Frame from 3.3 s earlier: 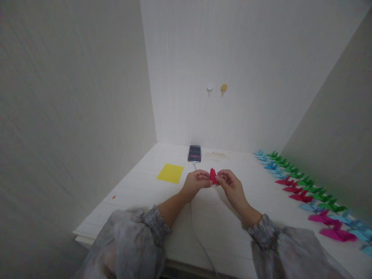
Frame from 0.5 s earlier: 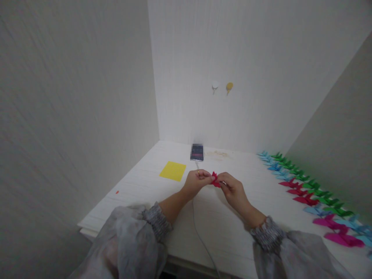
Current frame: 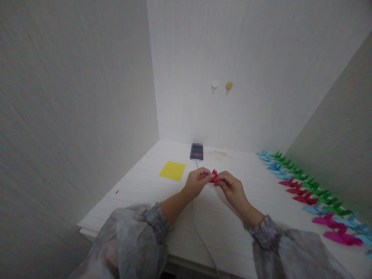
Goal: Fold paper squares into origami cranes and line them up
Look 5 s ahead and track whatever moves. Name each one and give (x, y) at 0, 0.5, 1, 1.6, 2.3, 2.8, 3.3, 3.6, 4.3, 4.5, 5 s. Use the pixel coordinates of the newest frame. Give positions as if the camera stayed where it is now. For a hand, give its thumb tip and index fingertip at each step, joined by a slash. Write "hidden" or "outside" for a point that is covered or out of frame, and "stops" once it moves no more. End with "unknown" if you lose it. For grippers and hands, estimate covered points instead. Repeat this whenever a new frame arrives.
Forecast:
left hand: (214, 176)/(212, 176) (213, 175)/(214, 172) (213, 175)/(214, 175) (212, 173)/(211, 178) (215, 182)/(209, 172) (215, 182)/(214, 179) (214, 180)/(213, 179) (215, 181)/(212, 178) (217, 182)/(209, 177) (216, 181)/(207, 174) (213, 177)/(205, 170)

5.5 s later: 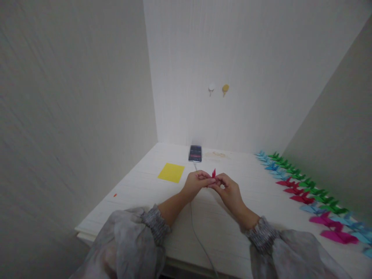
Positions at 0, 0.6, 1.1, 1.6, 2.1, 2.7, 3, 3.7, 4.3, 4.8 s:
left hand: (214, 180)/(211, 178) (213, 179)/(211, 175) (212, 181)/(207, 174) (213, 181)/(211, 177) (212, 180)/(212, 178) (213, 181)/(204, 173) (214, 181)/(206, 171) (211, 177)/(209, 172) (212, 180)/(210, 178) (210, 176)/(209, 176)
right hand: (210, 184)/(213, 182) (215, 179)/(217, 175) (213, 181)/(215, 179) (216, 180)/(216, 175) (217, 181)/(215, 180) (214, 180)/(215, 178) (215, 180)/(215, 180) (215, 181)/(210, 177) stops

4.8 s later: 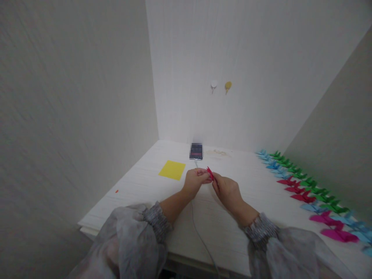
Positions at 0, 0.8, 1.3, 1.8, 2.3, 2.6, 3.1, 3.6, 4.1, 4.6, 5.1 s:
left hand: (211, 174)/(210, 174) (210, 171)/(211, 174) (208, 169)/(209, 172) (209, 170)/(209, 170) (209, 169)/(209, 168) (212, 173)/(207, 164) (209, 169)/(207, 164) (207, 167)/(203, 163) (212, 172)/(203, 163) (210, 170)/(210, 165) (215, 178)/(216, 174)

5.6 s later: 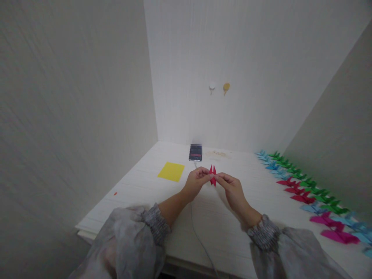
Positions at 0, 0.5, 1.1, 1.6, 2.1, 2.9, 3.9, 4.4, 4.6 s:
red origami crane: (213, 176) (212, 177) (212, 176) (212, 178) (212, 178) (212, 183) (213, 191) (213, 192) (215, 189)
left hand: (214, 176)/(212, 174) (214, 176)/(214, 179) (214, 177)/(213, 174) (214, 177)/(213, 175) (213, 177)/(214, 177) (217, 181)/(215, 181) (219, 187)/(217, 191) (219, 189)/(218, 189) (220, 189)/(218, 184)
right hand: (216, 177)/(214, 179) (215, 178)/(214, 181) (216, 176)/(217, 175) (217, 177)/(215, 179) (216, 178)/(216, 179) (220, 177)/(217, 178) (222, 188)/(222, 189) (223, 188)/(221, 190) (222, 185)/(219, 187)

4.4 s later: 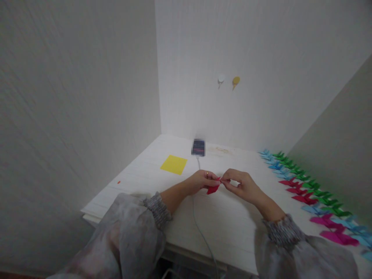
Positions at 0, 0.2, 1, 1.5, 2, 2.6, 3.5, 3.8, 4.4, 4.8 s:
red origami crane: (214, 186) (215, 183) (213, 177) (212, 177) (214, 177) stops
left hand: (220, 183)/(219, 184) (221, 183)/(219, 179) (217, 174)/(217, 173) (216, 173)/(217, 172) (217, 174)/(219, 174) (216, 172)/(218, 173) (219, 176)/(219, 175) (219, 176)/(217, 174) (218, 176)/(219, 177) (220, 179)/(219, 175)
right hand: (225, 183)/(222, 185) (223, 180)/(220, 182) (221, 179)/(219, 179) (222, 177)/(219, 175) (222, 173)/(220, 176) (221, 172)/(218, 174) (221, 172)/(220, 175) (221, 171)/(219, 172) (219, 172)/(219, 176) (220, 172)/(220, 177)

